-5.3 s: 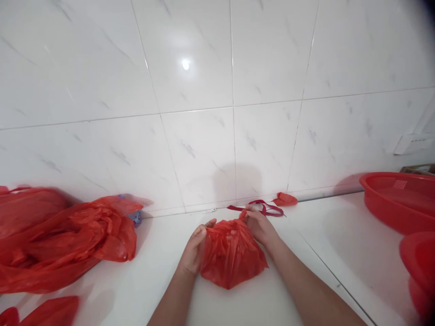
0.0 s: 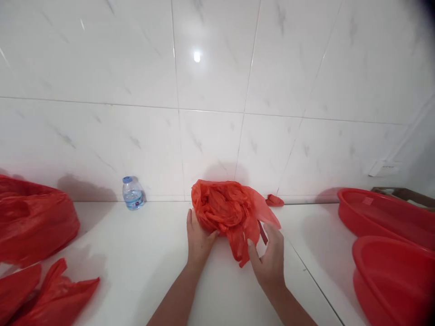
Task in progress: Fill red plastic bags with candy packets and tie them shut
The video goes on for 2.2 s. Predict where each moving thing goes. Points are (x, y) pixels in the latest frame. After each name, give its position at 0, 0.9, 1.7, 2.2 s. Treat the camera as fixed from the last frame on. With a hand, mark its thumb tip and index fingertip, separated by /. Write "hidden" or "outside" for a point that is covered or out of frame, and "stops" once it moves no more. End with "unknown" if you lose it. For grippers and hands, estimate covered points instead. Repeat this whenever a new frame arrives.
bundle of red plastic bags: hidden (215, 203) (229, 207) (229, 207)
thin red plastic bag: hidden (246, 202) (247, 304) (249, 291)
right hand: (248, 240)/(258, 223) (269, 203)/(265, 200) (265, 265)/(263, 269) (274, 261)/(273, 270)

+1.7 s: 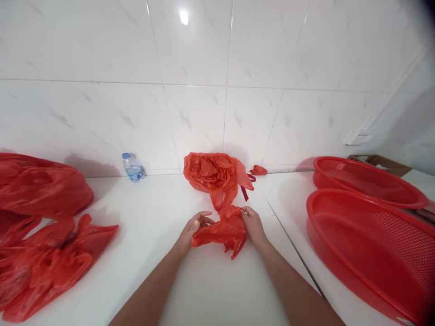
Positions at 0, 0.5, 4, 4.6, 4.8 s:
thin red plastic bag: (223, 232) (226, 227) (223, 246) (220, 233) (218, 232)
left hand: (198, 221)/(212, 215) (193, 214)/(192, 211) (215, 284)/(228, 271) (199, 238)/(208, 219) (216, 247)/(223, 240)
right hand: (239, 211)/(238, 214) (245, 208)/(245, 214) (231, 227)/(229, 223) (225, 241)/(225, 219) (228, 227)/(227, 213)

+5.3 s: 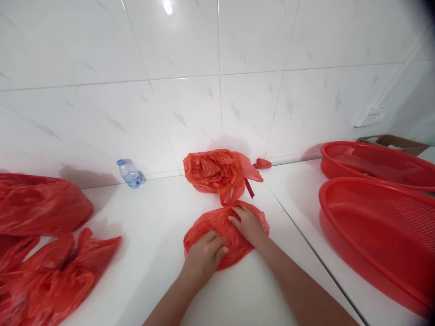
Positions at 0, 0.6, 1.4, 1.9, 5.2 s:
thin red plastic bag: (226, 235) (216, 230) (219, 229) (220, 233) (224, 239)
left hand: (223, 247)/(229, 249) (214, 240)/(205, 217) (190, 221)/(191, 218) (188, 222)/(185, 231) (189, 220)/(189, 231)
right hand: (233, 216)/(230, 209) (225, 246)/(226, 214) (234, 218)/(230, 215) (227, 227)/(229, 210) (306, 215)/(297, 200)

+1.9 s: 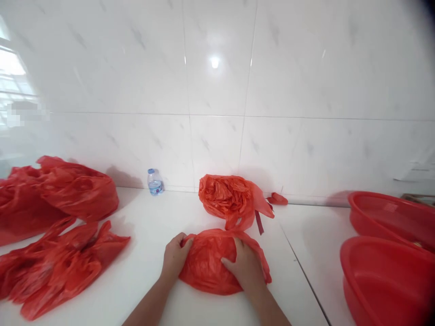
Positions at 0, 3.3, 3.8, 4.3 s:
thin red plastic bag: (219, 262) (222, 271) (214, 270) (217, 271)
red plastic colander basket: (391, 285) (391, 285) (391, 285) outside
right hand: (228, 257)/(233, 239) (318, 270)/(309, 248) unknown

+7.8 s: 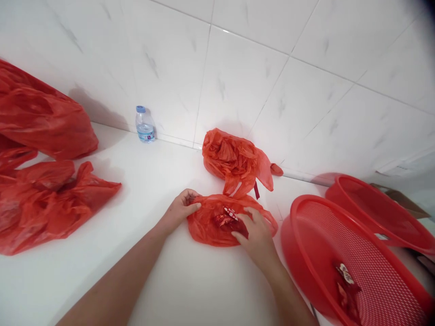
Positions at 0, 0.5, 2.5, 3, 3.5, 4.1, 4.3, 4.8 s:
handful of red candy packets: (230, 220) (225, 219) (215, 222) stops
handful of red candy packets: (347, 287) (347, 287) hidden (310, 265) (234, 214) (238, 210) (241, 208) (227, 207)
left hand: (201, 204)/(199, 199) (202, 205)/(199, 200) (202, 208)/(199, 202) (201, 208)/(199, 202) (201, 206)/(199, 200) (201, 206)/(199, 199) (201, 207)/(199, 200) (188, 199)/(190, 196)
right hand: (237, 230)/(236, 216) (237, 219)/(234, 210) unknown

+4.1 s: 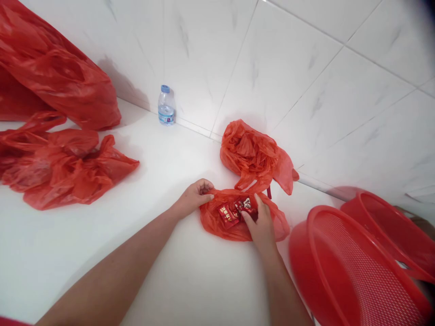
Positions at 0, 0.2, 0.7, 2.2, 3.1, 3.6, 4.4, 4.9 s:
thin red plastic bag: (238, 216) (238, 215) (232, 210) (231, 210) (234, 211) stops
handful of red candy packets: (247, 206) (250, 206) (239, 205) (238, 206) (243, 207) stops
left hand: (216, 196)/(213, 189) (214, 197)/(213, 189) (202, 187)/(204, 184) (207, 179)/(205, 185) (209, 183)/(205, 189) (209, 185)/(205, 191) stops
right hand: (247, 210)/(257, 194) (249, 209)/(257, 196) (238, 212)/(240, 197) (240, 210)/(238, 195) (253, 208)/(246, 196) (257, 207)/(249, 199) (256, 209)/(251, 198) (254, 210)/(252, 210)

